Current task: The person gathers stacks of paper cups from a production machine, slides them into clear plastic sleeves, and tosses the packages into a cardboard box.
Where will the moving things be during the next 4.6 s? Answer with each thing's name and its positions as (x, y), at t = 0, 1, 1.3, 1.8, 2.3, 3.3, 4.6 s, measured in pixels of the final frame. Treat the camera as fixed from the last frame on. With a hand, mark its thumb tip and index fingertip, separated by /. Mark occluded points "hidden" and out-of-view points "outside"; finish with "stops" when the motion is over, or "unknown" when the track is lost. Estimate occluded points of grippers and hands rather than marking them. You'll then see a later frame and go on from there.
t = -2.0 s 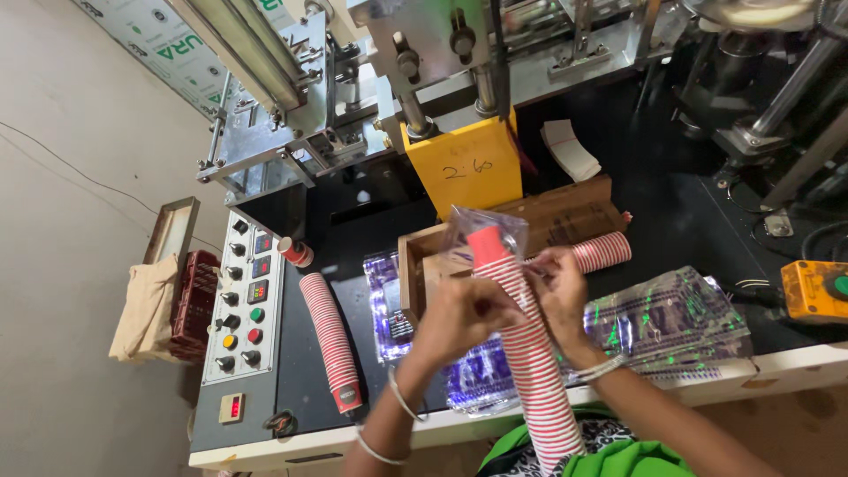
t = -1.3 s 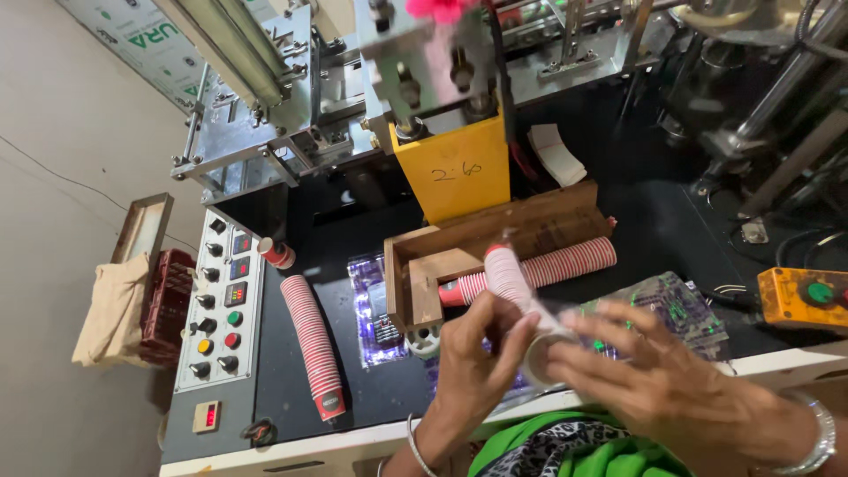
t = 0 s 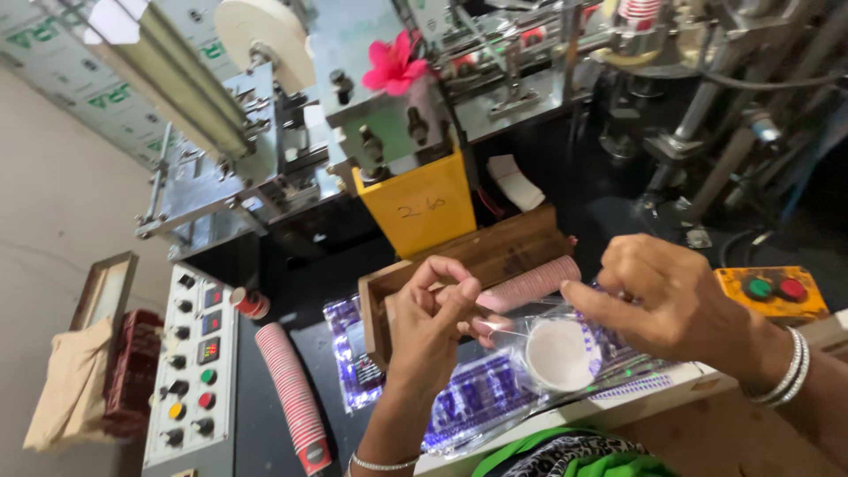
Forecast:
red striped paper cup stack: (562, 352) (599, 286) (559, 361) (517, 354) (503, 360) (338, 406) hidden
clear plastic sleeve with purple print: (564, 342) (602, 273) (561, 352) (515, 341) (498, 351) (329, 399) hidden
left hand: (476, 283)/(468, 271) (525, 209)/(551, 247) (579, 334)/(589, 318) (517, 328)/(507, 322) (479, 329)/(457, 334) (366, 444)/(358, 417) (384, 345)/(361, 333)
right hand: (590, 296)/(559, 289) (649, 230)/(641, 210) (600, 322)/(603, 312) (570, 317)/(543, 303) (491, 397)/(484, 319) (431, 256)/(435, 260) (530, 270)/(540, 238)

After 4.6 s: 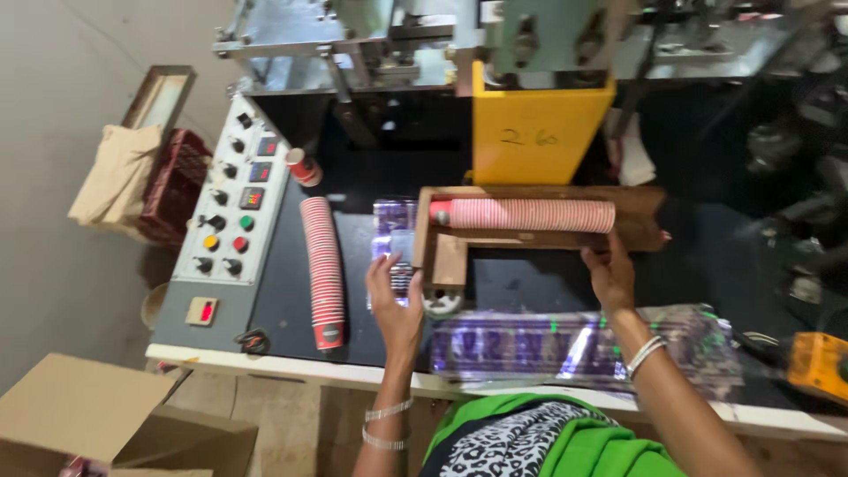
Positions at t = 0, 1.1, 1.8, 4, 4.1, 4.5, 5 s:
red striped paper cup stack: (323, 273) (414, 270) (580, 258) (626, 247) stops
red striped paper cup stack: hidden hidden hidden outside outside outside (637, 292)
left hand: (417, 279)/(397, 259) (355, 349)/(333, 336) (553, 276)/(549, 252) unknown
right hand: (588, 252)/(614, 222) (497, 237)/(499, 220) (613, 270)/(643, 246) outside outside (786, 44)/outside (669, 295)/(769, 240)

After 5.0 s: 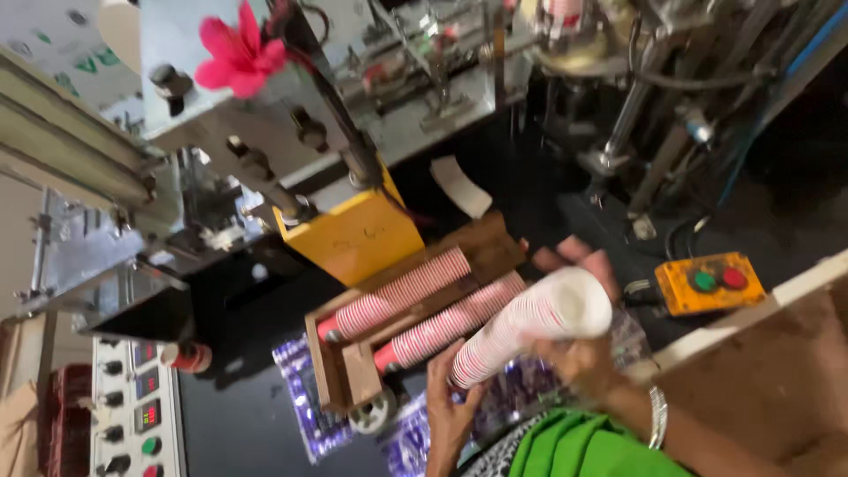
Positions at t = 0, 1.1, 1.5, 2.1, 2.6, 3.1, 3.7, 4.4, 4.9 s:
red striped paper cup stack: (395, 294) (395, 294) (395, 294) (395, 294) (395, 294) (395, 294) (395, 294) (428, 282) (502, 383)
red striped paper cup stack: (527, 329) (497, 342) stops
clear plastic sleeve with purple print: hidden (532, 365) (534, 362) (554, 373) (520, 381) (521, 385) (486, 374) (419, 366) (430, 342)
left hand: (483, 381)/(458, 338) (493, 424)/(502, 372) (495, 423)/(505, 369) (549, 363)/(544, 357) (523, 378)/(513, 365) (520, 386)/(509, 374) (456, 343)/(453, 349) (371, 303)/(366, 308) (428, 286)/(426, 285)
right hand: (527, 340)/(586, 261) (616, 337)/(615, 330) (600, 336)/(599, 336) (567, 380)/(572, 371) (529, 398)/(541, 391) (530, 378)/(526, 364) (524, 385)/(520, 385) (479, 290)/(496, 251) (479, 304)/(462, 315)

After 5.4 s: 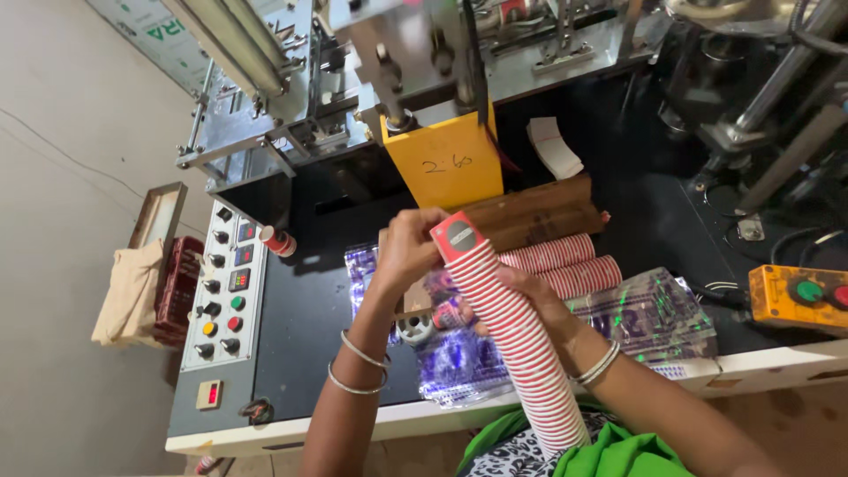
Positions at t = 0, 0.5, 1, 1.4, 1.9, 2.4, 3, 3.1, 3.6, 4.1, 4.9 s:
red striped paper cup stack: (514, 334) (535, 339) (536, 337) (521, 303) (470, 374) (507, 305) (697, 405) (709, 413) (759, 345) (554, 401) (499, 363)
clear plastic sleeve with purple print: (448, 311) (480, 241) (533, 319) (525, 302) (505, 342) (525, 285) (686, 386) (691, 384) (736, 321) (560, 378) (514, 350)
left hand: (453, 222)/(447, 219) (518, 302)/(508, 299) (533, 430)/(532, 431) (522, 324)/(515, 323) (441, 266)/(434, 267) (454, 245)/(460, 242) (583, 382)/(605, 361) (633, 400)/(632, 418) (560, 163)/(582, 207) (600, 342)/(602, 336) (503, 309)/(483, 303)
right hand: (508, 270)/(469, 274) (531, 267)/(518, 264) (597, 416)/(596, 409) (596, 385)/(577, 363) (585, 326)/(579, 317) (610, 296)/(568, 274) (704, 318)/(692, 319) (690, 284)/(692, 286) (703, 163)/(699, 148) (559, 284)/(559, 258) (520, 328)/(524, 317)

